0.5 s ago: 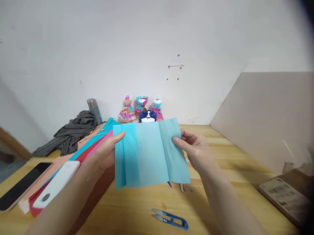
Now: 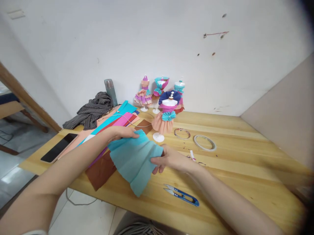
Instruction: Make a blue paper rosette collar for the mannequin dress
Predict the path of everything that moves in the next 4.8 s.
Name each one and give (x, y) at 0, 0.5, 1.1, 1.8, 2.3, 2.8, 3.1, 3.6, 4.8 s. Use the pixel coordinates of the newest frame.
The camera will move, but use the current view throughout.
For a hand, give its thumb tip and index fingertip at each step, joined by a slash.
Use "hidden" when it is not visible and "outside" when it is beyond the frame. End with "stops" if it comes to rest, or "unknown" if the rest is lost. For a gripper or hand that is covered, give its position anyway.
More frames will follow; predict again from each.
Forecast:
turquoise crepe paper sheet: (135, 160) (142, 165) (140, 164) (135, 159) stops
blue thread snips: (182, 195) (178, 193) (175, 191) (168, 176) (203, 147) hidden hidden hidden hidden
white tape roll: (205, 142) (205, 142) (205, 142) (205, 142) (205, 142) (201, 141) (205, 141) (189, 151) (200, 162)
white paper strip: (192, 156) (192, 156) (192, 156) (192, 156) (192, 156) (192, 156) (192, 156) (192, 156) (202, 158)
left hand: (142, 137)/(142, 140) (155, 146)/(157, 147) (146, 142)/(148, 142) (144, 153)/(144, 149) (148, 160)/(151, 154) (178, 173)/(177, 171) (172, 170)/(171, 174) (175, 185)/(174, 187) (201, 233)/(196, 200)
right hand: (149, 164)/(151, 168) (150, 170)/(147, 174) (177, 195)/(170, 187) (167, 165)/(162, 168) (193, 143)/(190, 142) (195, 137)/(194, 137) (209, 148)/(207, 149) (197, 156)/(194, 158) (216, 174)/(209, 178)

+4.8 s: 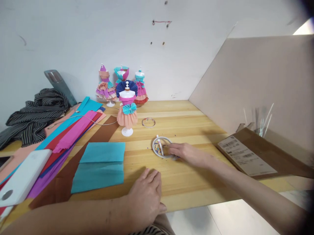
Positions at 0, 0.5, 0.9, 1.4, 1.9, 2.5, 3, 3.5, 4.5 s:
turquoise crepe paper sheet: (100, 166) (100, 166) (100, 166) (100, 166) (100, 166) (100, 166) (100, 166) (100, 166) (128, 156)
blue thread snips: hidden hidden hidden hidden hidden (184, 127) (168, 136) (135, 142) (154, 127)
white tape roll: (162, 147) (156, 144) (174, 144) (165, 138) (161, 137) stops
white paper strip: (160, 146) (159, 139) (169, 139) (164, 138) (162, 137) (167, 141) stops
left hand: (167, 209)/(162, 181) (164, 206)/(160, 182) (164, 204)/(159, 183) (152, 183)/(151, 174) (147, 149)/(156, 150) (154, 144)/(160, 148) (128, 142)/(132, 143) (105, 152)/(109, 149) (112, 144)/(125, 139)
right hand: (174, 154)/(170, 159) (169, 151)/(163, 154) (183, 155)/(178, 157) (175, 147)/(169, 148) (166, 143)/(164, 146) (174, 131)/(173, 134) (156, 138)/(158, 145) (126, 149)/(126, 146) (139, 140)/(138, 134)

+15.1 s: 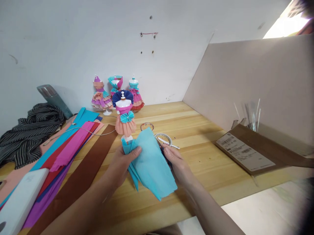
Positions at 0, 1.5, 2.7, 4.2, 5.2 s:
turquoise crepe paper sheet: (150, 164) (125, 166) (137, 149) (137, 149) (135, 147)
blue thread snips: (162, 149) (141, 136) (145, 127) (145, 129) (145, 131)
left hand: (146, 146)/(143, 147) (114, 146)/(118, 144) (125, 124)/(128, 121) (128, 126)/(130, 125) (126, 125)/(129, 125)
right hand: (163, 148)/(156, 151) (138, 135)/(134, 132) (145, 129)/(141, 132) (145, 129)/(144, 136) (145, 129)/(144, 137)

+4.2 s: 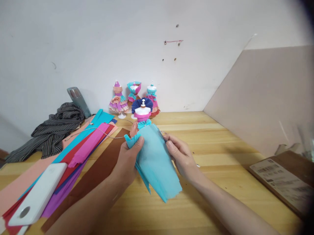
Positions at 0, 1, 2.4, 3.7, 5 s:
turquoise crepe paper sheet: (155, 161) (153, 159) (157, 165) (157, 167) (147, 148)
blue thread snips: (165, 140) (165, 143) (166, 139) (167, 139) (182, 156)
left hand: (147, 135)/(148, 134) (145, 134)/(147, 134) (150, 140)/(149, 144) (153, 141)/(152, 144) (134, 132)/(137, 127)
right hand: (165, 141)/(163, 148) (166, 141)/(162, 148) (167, 140)/(164, 146) (168, 139)/(167, 148) (180, 153)/(178, 162)

